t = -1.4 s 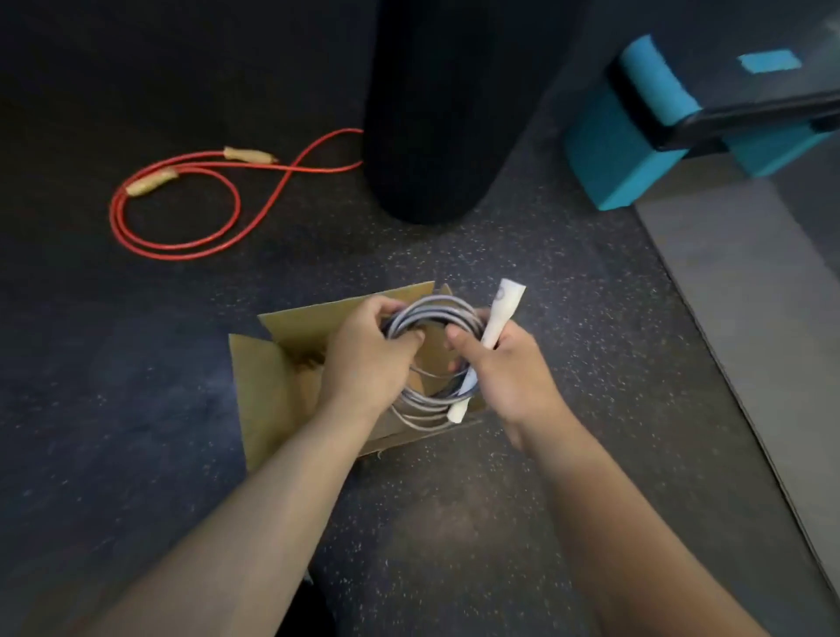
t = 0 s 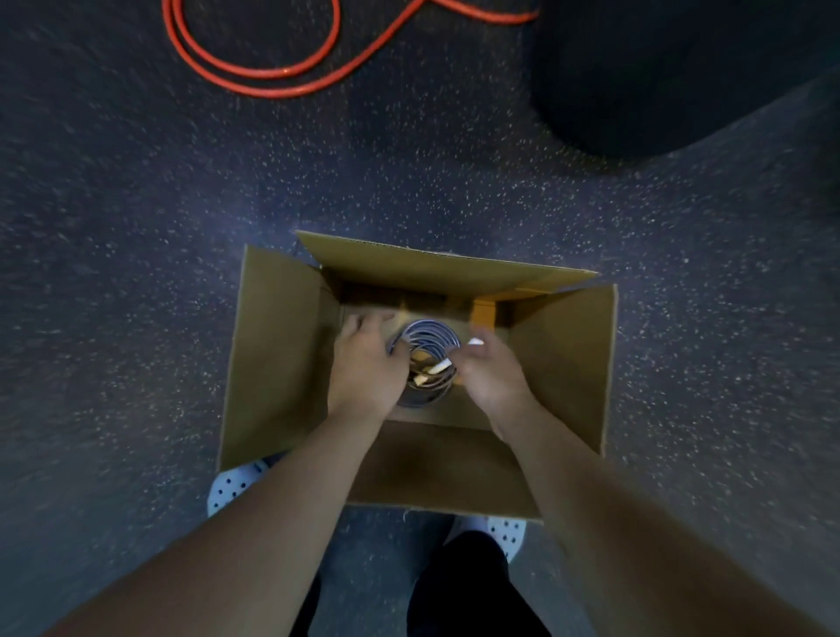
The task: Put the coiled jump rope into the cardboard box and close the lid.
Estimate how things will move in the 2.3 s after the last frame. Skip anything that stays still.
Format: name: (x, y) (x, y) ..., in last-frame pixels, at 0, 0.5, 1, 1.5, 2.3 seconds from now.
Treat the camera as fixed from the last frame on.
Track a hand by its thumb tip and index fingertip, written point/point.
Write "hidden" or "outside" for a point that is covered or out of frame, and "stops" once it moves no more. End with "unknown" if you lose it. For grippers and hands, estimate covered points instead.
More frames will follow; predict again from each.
left hand: (404, 334)/(395, 308) (312, 358)/(233, 324) (408, 395)/(391, 352) (407, 518)/(423, 399) (410, 362)/(403, 339)
right hand: (450, 346)/(462, 329) (533, 380)/(617, 346) (442, 392)/(471, 346) (467, 339)/(472, 319) (454, 374)/(455, 348)

